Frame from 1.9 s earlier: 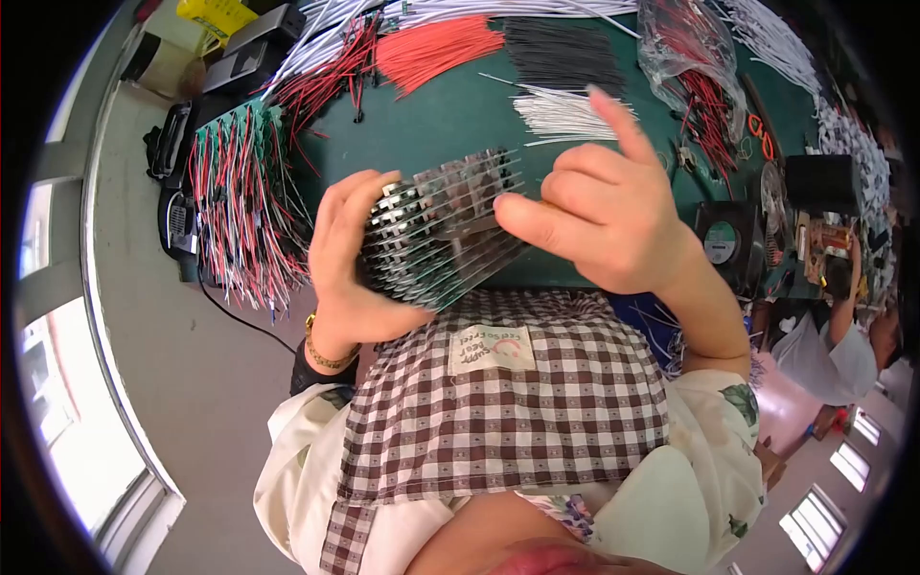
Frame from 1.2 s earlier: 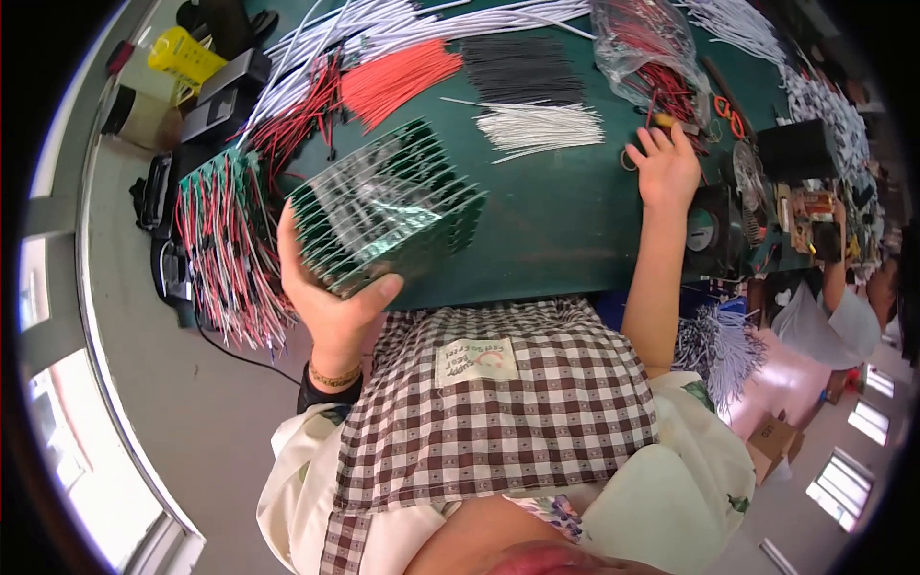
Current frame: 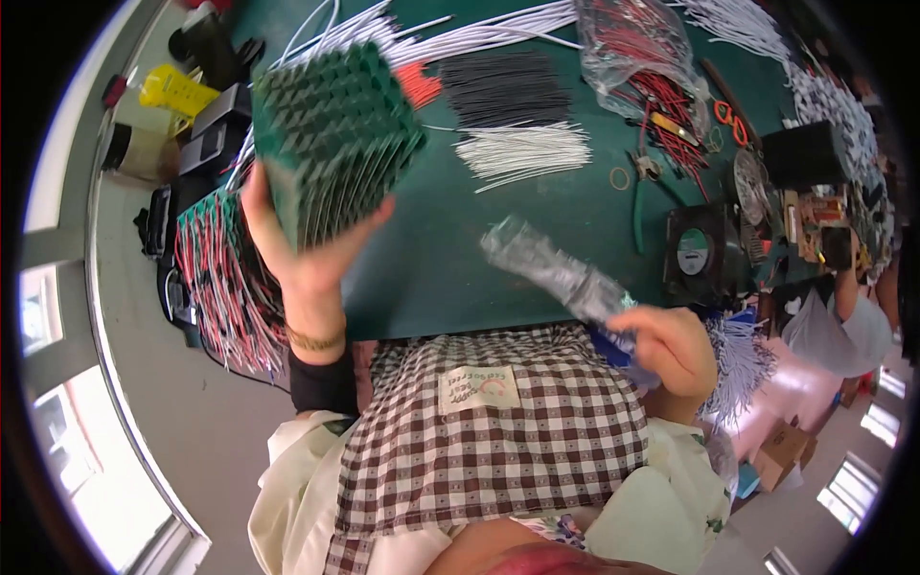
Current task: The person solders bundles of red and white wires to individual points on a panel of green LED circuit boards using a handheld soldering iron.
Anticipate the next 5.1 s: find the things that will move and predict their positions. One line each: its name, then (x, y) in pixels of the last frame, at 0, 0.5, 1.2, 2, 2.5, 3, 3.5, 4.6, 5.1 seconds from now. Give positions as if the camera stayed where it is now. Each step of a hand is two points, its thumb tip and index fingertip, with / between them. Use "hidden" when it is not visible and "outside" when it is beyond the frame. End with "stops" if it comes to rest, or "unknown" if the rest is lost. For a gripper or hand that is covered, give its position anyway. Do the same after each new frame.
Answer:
stack of green circuit board panels: (335, 141) outside (421, 12) stops
clear plastic wrap: (553, 270) (538, 294) hidden hidden hidden hidden hidden hidden hidden
green circuit board panel: hidden hidden outside (464, 275) (459, 261) (459, 261) (454, 260) (457, 318) (450, 312)
green circuit board panel: hidden hidden hidden hidden hidden outside hidden (462, 222) (464, 191)
dark green soldering gun: (776, 266) (776, 266) (776, 266) (776, 266) (757, 253) (749, 274) stops
left hand: (254, 168)/(317, 118) outside outside (462, 325)/(471, 269) (466, 133)/(460, 80) outside outside (447, 194)/(453, 168) (443, 368)/(466, 280)
right hand: (633, 354)/(614, 320) (569, 353)/(549, 344) (580, 345)/(575, 341) (739, 283)/(746, 275) (750, 249)/(767, 255) (661, 381)/(692, 370) (471, 327)/(447, 255) (480, 356)/(473, 330) (472, 349)/(458, 335)

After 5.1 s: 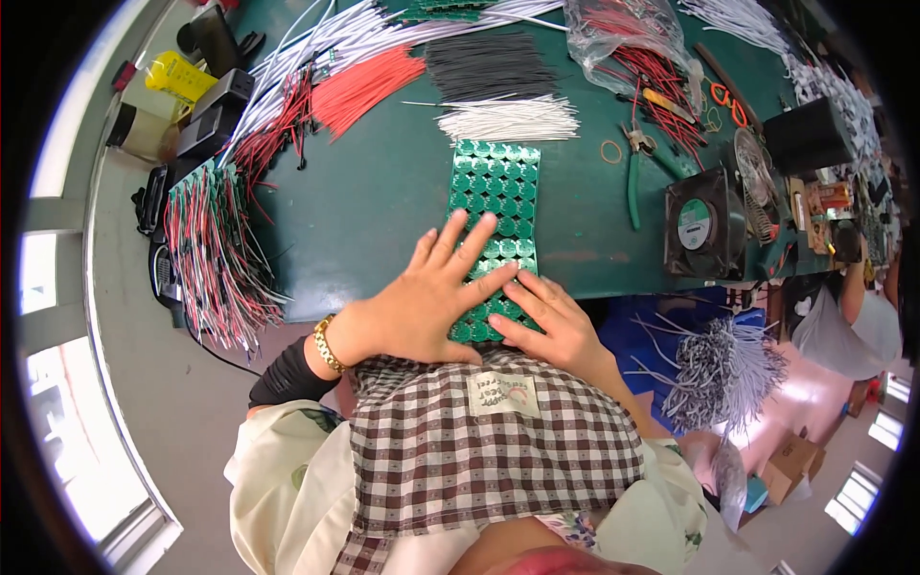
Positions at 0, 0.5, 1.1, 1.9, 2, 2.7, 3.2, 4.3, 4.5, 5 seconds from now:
green circuit board panel: (492, 290) (491, 267) (510, 257) (521, 266) (523, 261) (517, 254) stops
small bunch of red wires: hidden hidden (365, 84) (374, 145) (372, 155) (328, 219) (402, 152) (403, 150) (398, 140) (382, 167)
pile of short white wires: (507, 119) (507, 119) (507, 119) (507, 119) (507, 119) (507, 119) (498, 113) (486, 107) (490, 107) (503, 114)
left hand: (482, 357)/(508, 257) (486, 329)/(484, 231) (397, 94)/(389, 77) (405, 140)/(395, 136) (403, 149)/(393, 144) (359, 212)/(360, 206) (453, 136)/(444, 128) (451, 127)/(443, 120) (438, 119)/(437, 113) (407, 158)/(406, 145)
right hand: (512, 337)/(498, 318) (519, 315)/(498, 303) (534, 307)/(522, 287) (542, 311)/(540, 287) (541, 308)/(539, 285) (583, 293)/(577, 284) (551, 124)/(545, 111) (531, 109)/(523, 98) (540, 110)/(529, 99) (788, 279)/(799, 276)

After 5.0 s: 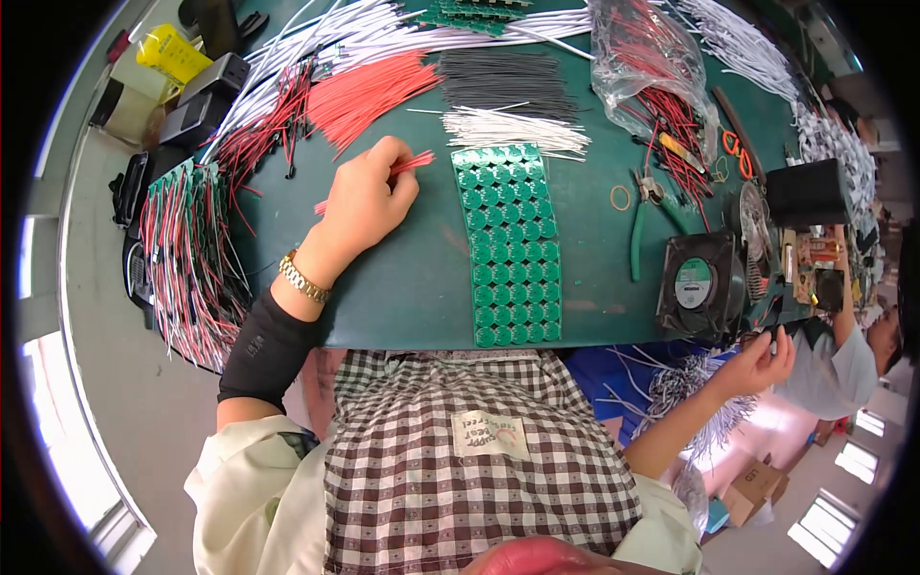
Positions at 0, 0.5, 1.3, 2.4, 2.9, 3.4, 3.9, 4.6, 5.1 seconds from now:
small bunch of red wires: (377, 178) (395, 177) (408, 167) (410, 169) (412, 165) (411, 165) (386, 106) (404, 189) (403, 190)
dark green soldering gun: (768, 312) (768, 301) (785, 402) (561, 235) (584, 237) (626, 243) (660, 267) (571, 251) (568, 249)
left hand: (405, 171)/(406, 157) (443, 167)/(438, 158) (444, 153)/(441, 146) (454, 161)/(444, 160) (452, 162)/(449, 153) (451, 161)/(445, 155) (413, 115)/(416, 107) (441, 179)/(439, 173) (448, 183)/(440, 180)
right hand: (770, 335)/(782, 333) (755, 307)/(765, 315) (773, 393)/(781, 379) (539, 292)/(540, 278) (558, 297)/(557, 271) (609, 302)/(607, 259) (631, 327)/(626, 276) (562, 326)/(556, 282) (554, 326)/(555, 286)

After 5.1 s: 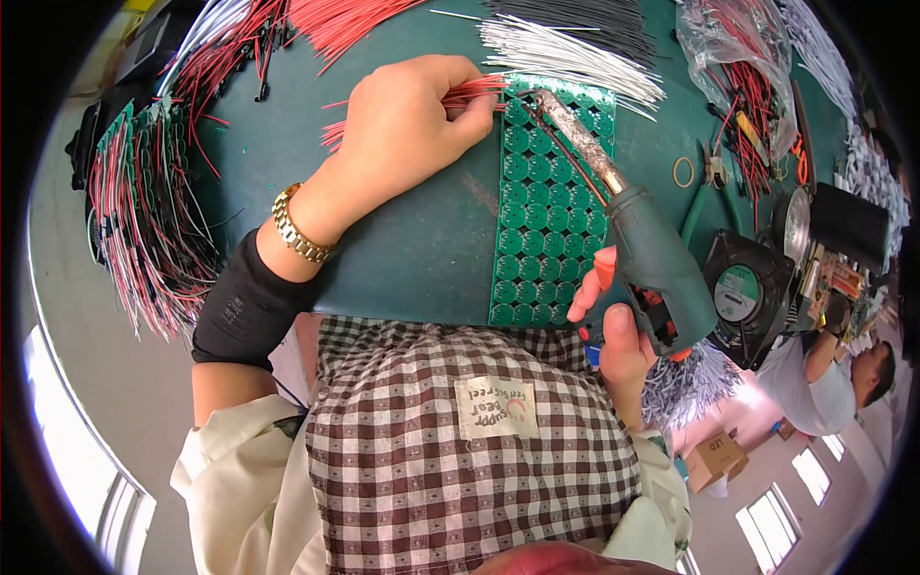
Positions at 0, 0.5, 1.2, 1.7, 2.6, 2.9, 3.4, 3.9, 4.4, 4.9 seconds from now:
small bunch of red wires: (420, 105) (418, 103) (419, 101) (431, 100) (428, 122) (430, 125) (429, 119) (432, 148) (439, 139) (434, 138)
dark green soldering gun: (650, 244) (643, 241) (700, 263) (688, 271) (638, 269) (650, 281) (665, 306) (624, 315) (618, 299) (643, 313)
left hand: (483, 101)/(472, 96) (481, 98)/(469, 92) (485, 95)/(474, 88) (485, 105)/(492, 88) (480, 127)/(470, 121) (482, 128)/(470, 125) (482, 118)/(472, 112) (477, 153)/(477, 141) (473, 147)/(477, 133) (475, 148)/(481, 131)
right hand: (595, 310)/(604, 258) (587, 304)/(586, 292) (662, 321)/(648, 254) (650, 329)/(638, 262) (578, 327)/(582, 302) (599, 336)/(596, 285) (629, 370)/(611, 290) (578, 365)/(577, 301) (567, 342)/(563, 323) (598, 358)/(596, 292)

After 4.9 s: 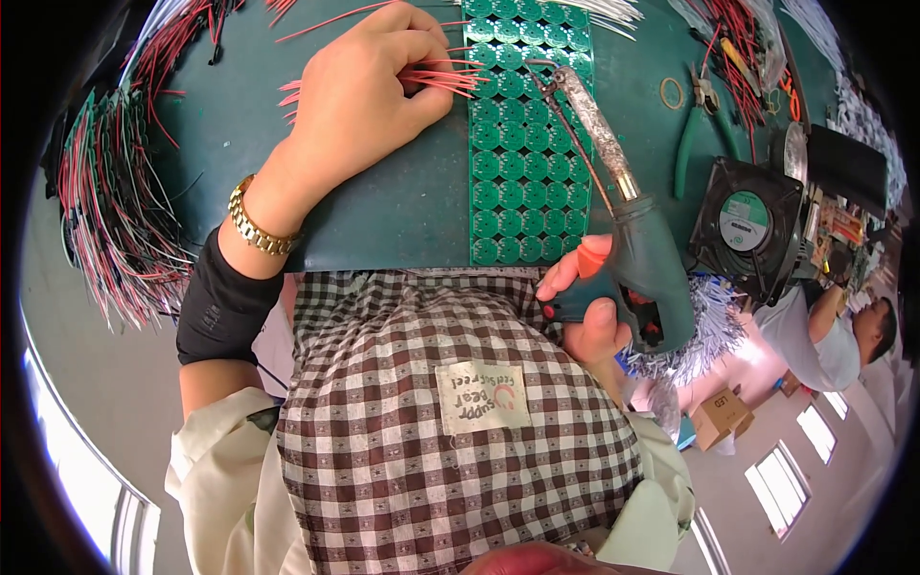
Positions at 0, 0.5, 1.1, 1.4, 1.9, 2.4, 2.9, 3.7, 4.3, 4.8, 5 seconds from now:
small bunch of red wires: (384, 81) (379, 66) (392, 100) (391, 102) (392, 98) (376, 59) (385, 113) (387, 111) (388, 110) (393, 113) (394, 118)
dark green soldering gun: (644, 254) (650, 254) (606, 270) (600, 265) (643, 284) (635, 279) (607, 287) (592, 275) (618, 289) (614, 303) (613, 301)
left hand: (430, 86)/(436, 67) (428, 60)/(430, 47) (435, 105)/(429, 98) (433, 103)/(426, 99) (433, 104)/(425, 99) (420, 65)/(411, 48) (432, 110)/(430, 107) (434, 116)/(427, 109) (432, 113)/(425, 107) (438, 121)/(439, 110) (443, 118)/(444, 110)
right hand: (596, 311)/(586, 236) (608, 309)/(597, 235) (559, 315)/(547, 292) (550, 306)/(544, 288) (590, 336)/(589, 245) (589, 324)/(587, 247) (566, 323)/(551, 287) (547, 330)/(546, 273) (564, 317)/(559, 287) (561, 332)/(558, 295) (568, 331)/(558, 303)

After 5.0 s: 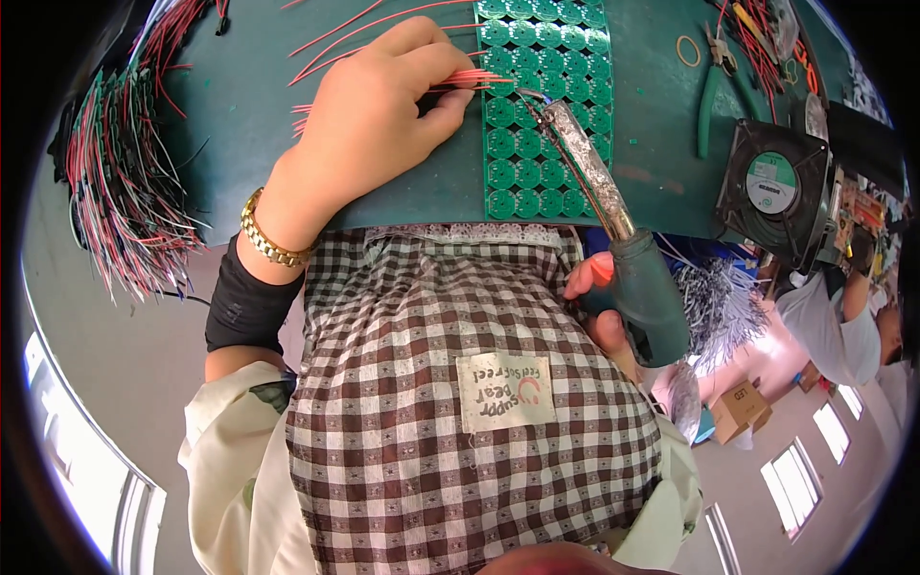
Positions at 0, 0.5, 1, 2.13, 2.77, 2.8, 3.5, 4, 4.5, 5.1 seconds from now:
small bunch of red wires: (405, 88) (409, 89) (403, 89) (394, 135) (407, 140) (406, 139) (402, 143) (402, 138) (420, 114) (399, 49)
dark green soldering gun: (644, 282) (639, 276) (649, 285) (647, 291) (635, 287) (635, 288) (652, 293) (655, 299) (648, 284) (645, 285)
left hand: (457, 87)/(459, 77) (454, 105)/(448, 97) (464, 100)/(451, 92) (441, 126)/(446, 120) (445, 136)/(445, 136) (444, 137)/(444, 137) (452, 142)/(442, 143) (455, 138)/(444, 135) (462, 127)/(475, 109) (434, 59)/(430, 53)
right hand: (597, 314)/(585, 284) (602, 321)/(583, 269) (606, 322)/(590, 265) (610, 330)/(586, 280) (595, 324)/(581, 300) (596, 325)/(581, 300) (614, 331)/(594, 272) (612, 320)/(599, 287) (606, 293)/(597, 284) (595, 290)/(594, 276)

